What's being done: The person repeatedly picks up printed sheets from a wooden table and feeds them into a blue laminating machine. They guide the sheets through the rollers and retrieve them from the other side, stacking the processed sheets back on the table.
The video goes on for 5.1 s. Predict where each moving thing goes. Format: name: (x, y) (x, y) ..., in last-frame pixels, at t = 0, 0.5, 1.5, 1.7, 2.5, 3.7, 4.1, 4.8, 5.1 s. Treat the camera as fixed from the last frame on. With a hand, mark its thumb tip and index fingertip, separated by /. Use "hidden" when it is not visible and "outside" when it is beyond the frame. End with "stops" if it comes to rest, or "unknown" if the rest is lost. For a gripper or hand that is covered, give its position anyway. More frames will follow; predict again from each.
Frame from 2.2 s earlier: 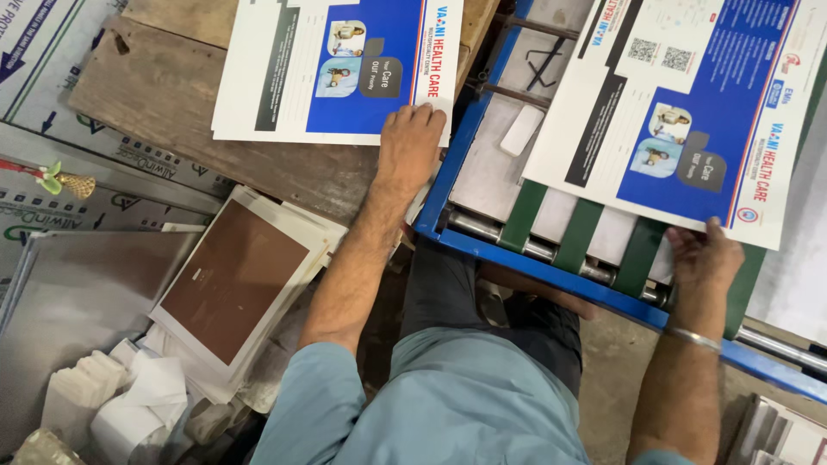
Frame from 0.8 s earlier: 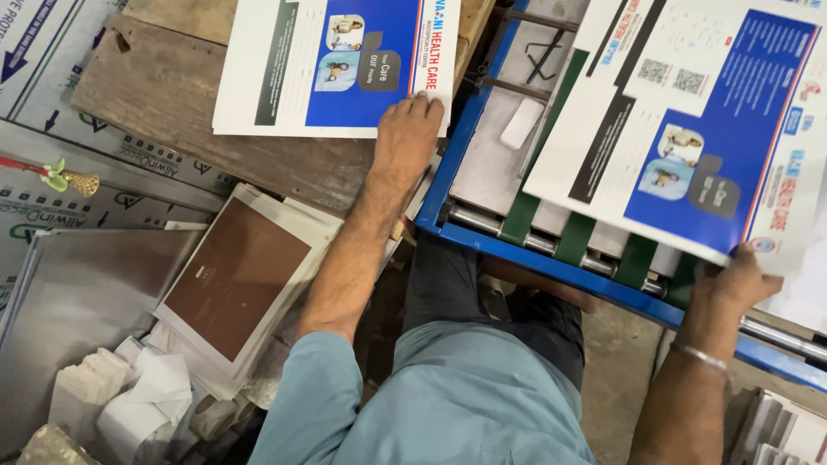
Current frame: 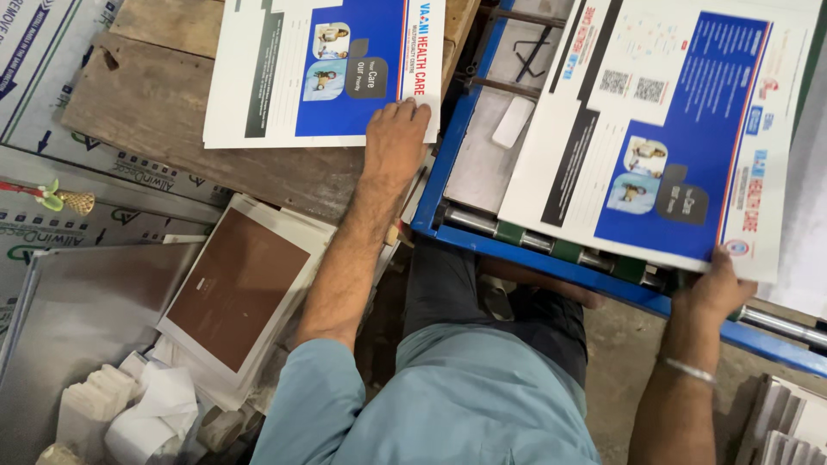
printed health care sheet: (665, 129) (632, 76) (632, 76) (632, 76) hidden hidden hidden hidden hidden
printed health care sheet: (327, 58) (327, 58) (359, 74) (440, 87) (658, 142) (656, 80) hidden hidden hidden
printed health care sheet: hidden hidden hidden (271, 97) (347, 72) (414, 92) (574, 115) (649, 142) (639, 163)
left hand: (421, 139)/(425, 112) (426, 132)/(418, 99) (418, 100)/(415, 91) (527, 204)/(540, 156) (433, 131)/(417, 108) (500, 165)/(508, 131) (459, 151)/(440, 109) (418, 140)/(419, 117) (420, 143)/(419, 114)
right hand: (721, 248)/(742, 248) (696, 236)/(684, 228) (514, 220)/(484, 176) (544, 176)/(534, 155) (728, 282)/(740, 268) (586, 210)/(575, 190) (691, 214)/(705, 191) (723, 274)/(739, 260) (702, 299)/(718, 283)

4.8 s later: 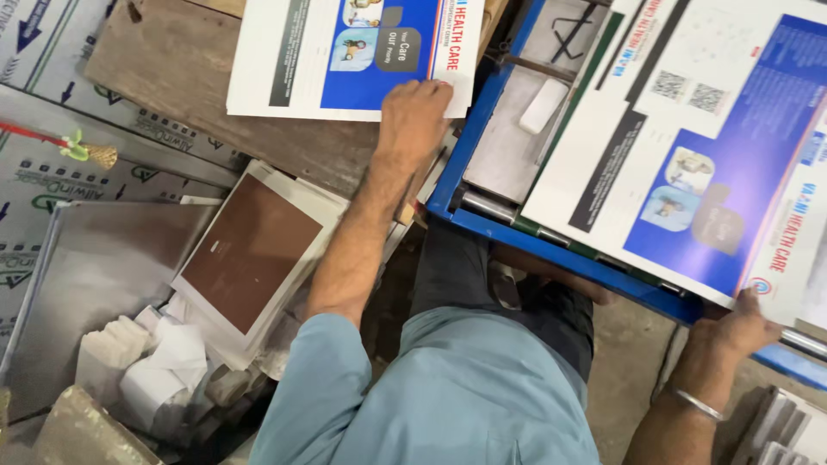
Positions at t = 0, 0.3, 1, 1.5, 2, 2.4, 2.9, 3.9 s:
printed health care sheet: (698, 142) (685, 164) (709, 96) (748, 64) (748, 64) hidden hidden hidden
printed health care sheet: (355, 45) (355, 45) (355, 45) (350, 39) (530, 74) (697, 108) (680, 161) (707, 80)
left hand: (446, 124)/(449, 99) (448, 126)/(449, 96) (456, 118)/(444, 85) (416, 76)/(411, 62) (555, 210)/(562, 155) (446, 105)/(448, 74) (444, 120)/(451, 89) (434, 120)/(442, 94)
right hand: (751, 287)/(770, 273) (726, 311)/(744, 295) (755, 236)/(755, 219) (699, 231)/(689, 222) (620, 189)/(630, 166) (768, 242)/(785, 221) (733, 304)/(751, 293) (723, 245)/(717, 239)

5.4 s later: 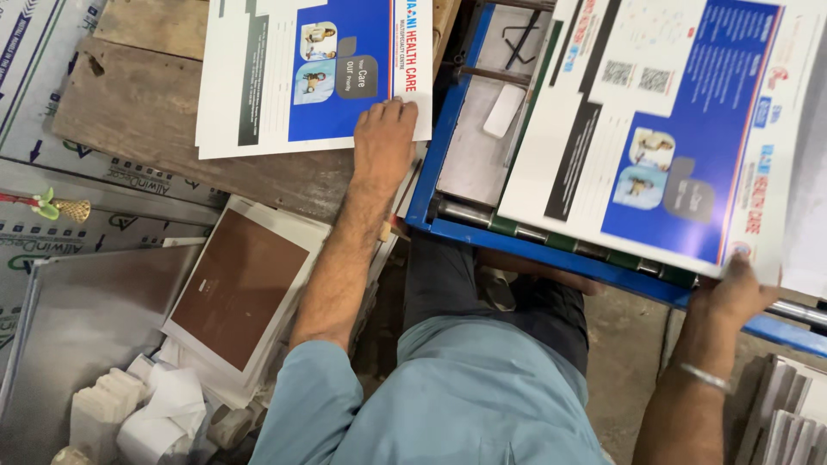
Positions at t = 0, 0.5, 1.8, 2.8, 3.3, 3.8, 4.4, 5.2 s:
printed health care sheet: (659, 129) (644, 149) (671, 49) hidden hidden hidden hidden hidden
printed health care sheet: (317, 65) (317, 65) (419, 84) (652, 145) (650, 132) (712, 72) stops
printed health care sheet: hidden hidden (318, 47) (318, 47) (318, 47) (318, 47) (318, 47) (469, 90)
left hand: (408, 134)/(413, 105) (409, 137)/(410, 108) (520, 213)/(524, 164) (407, 135)/(409, 107) (402, 138)/(405, 110) (403, 135)/(393, 102) (398, 146)/(392, 109) (488, 216)/(486, 166)
right hand: (739, 252)/(761, 238) (720, 272)/(739, 260) (546, 200)/(537, 172) (735, 270)/(751, 254) (717, 252)/(736, 247) (687, 239)/(683, 235) (649, 243)/(646, 235) (558, 195)/(556, 184)

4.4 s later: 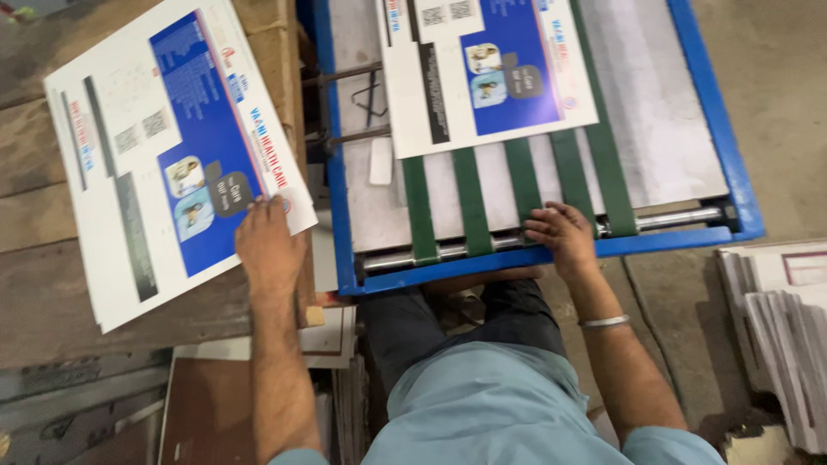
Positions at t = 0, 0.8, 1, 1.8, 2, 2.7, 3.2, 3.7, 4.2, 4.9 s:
printed health care sheet: (174, 161) (326, 157) (400, 153) (474, 135) (472, 102) (393, 87) (393, 87) hidden hidden hidden
printed health care sheet: hidden (176, 163) (176, 163) (176, 163) (176, 163) (156, 207) (293, 167) (482, 126) (456, 153) (378, 112)
left hand: (298, 225)/(276, 196) (399, 251)/(378, 210) (340, 228)/(310, 190) (295, 221)/(285, 193) (302, 224)/(290, 195) (243, 214)/(227, 190) (402, 238)/(373, 198) (291, 203)/(284, 187) (306, 216)/(291, 190) (301, 220)/(290, 194)
right hand: (551, 211)/(547, 204) (456, 205)/(453, 196) (542, 184)/(543, 169) (601, 211)/(616, 193) (595, 165)/(611, 154) (530, 191)/(519, 190) (465, 194)/(465, 165) (624, 182)/(634, 167) (603, 216)/(615, 198) (566, 184)/(555, 182)

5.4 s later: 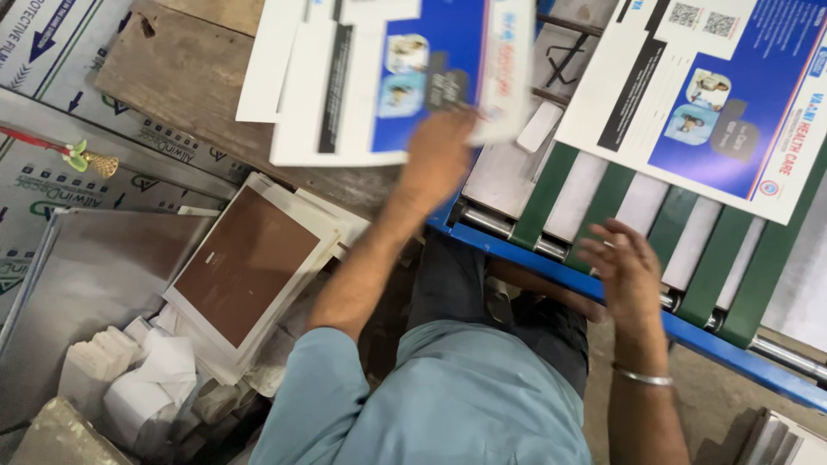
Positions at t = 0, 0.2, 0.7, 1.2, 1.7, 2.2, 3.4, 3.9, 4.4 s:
printed health care sheet: (407, 65) (473, 83) (678, 123) (687, 180) (682, 158) (696, 111) (696, 111) (696, 111) hidden
printed health care sheet: (265, 65) (265, 65) (265, 65) (265, 65) (265, 65) (265, 65) (660, 120) (693, 177) (685, 154)
left hand: (460, 144)/(472, 113) (541, 229)/(552, 182) (452, 125)/(450, 93) (447, 125)/(454, 108) (446, 130)/(455, 114) (451, 134)/(448, 105) (456, 130)/(446, 93) (446, 124)/(451, 103) (458, 133)/(449, 98)
right hand: (620, 236)/(609, 222) (569, 215)/(559, 198) (744, 253)/(763, 237) (729, 321)/(749, 306) (730, 287)/(747, 277) (706, 259)/(699, 251) (759, 255)/(781, 236) (750, 327)/(763, 309) (752, 287)/(772, 290)

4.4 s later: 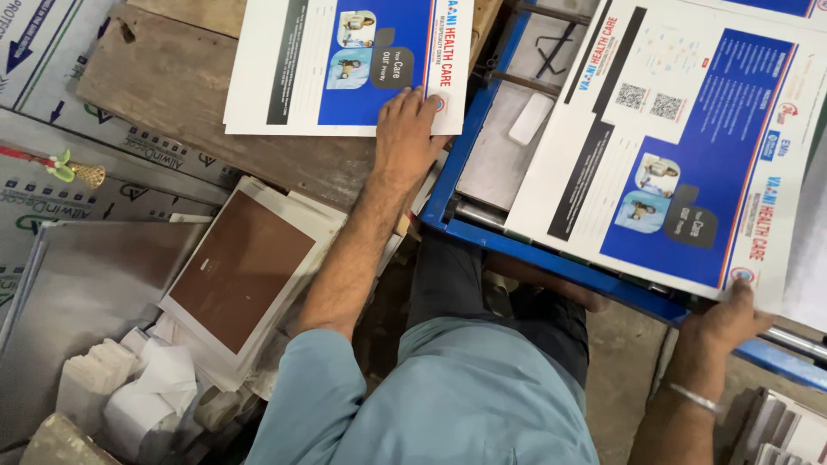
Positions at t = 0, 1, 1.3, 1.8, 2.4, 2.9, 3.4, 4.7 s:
printed health care sheet: (672, 152) (709, 65) (709, 65) (709, 65) (709, 65) hidden hidden hidden
printed health care sheet: (349, 54) (371, 61) (480, 82) (688, 125) (659, 189) (672, 131) (679, 86) hidden
printed health care sheet: hidden hidden (350, 53) (350, 53) (350, 53) (350, 53) (339, 69) (671, 146)
left hand: (446, 133)/(436, 98) (446, 107)/(454, 78) (549, 239)/(562, 187) (434, 117)/(438, 87) (433, 127)/(440, 103) (435, 136)/(441, 112) (432, 135)/(426, 103) (431, 120)/(433, 97)
right hand: (741, 279)/(760, 281) (642, 213)/(627, 200) (581, 193)/(579, 175) (759, 255)/(780, 252) (723, 324)/(740, 308) (745, 246)/(755, 237) (671, 249)/(657, 242) (747, 275)/(767, 267)

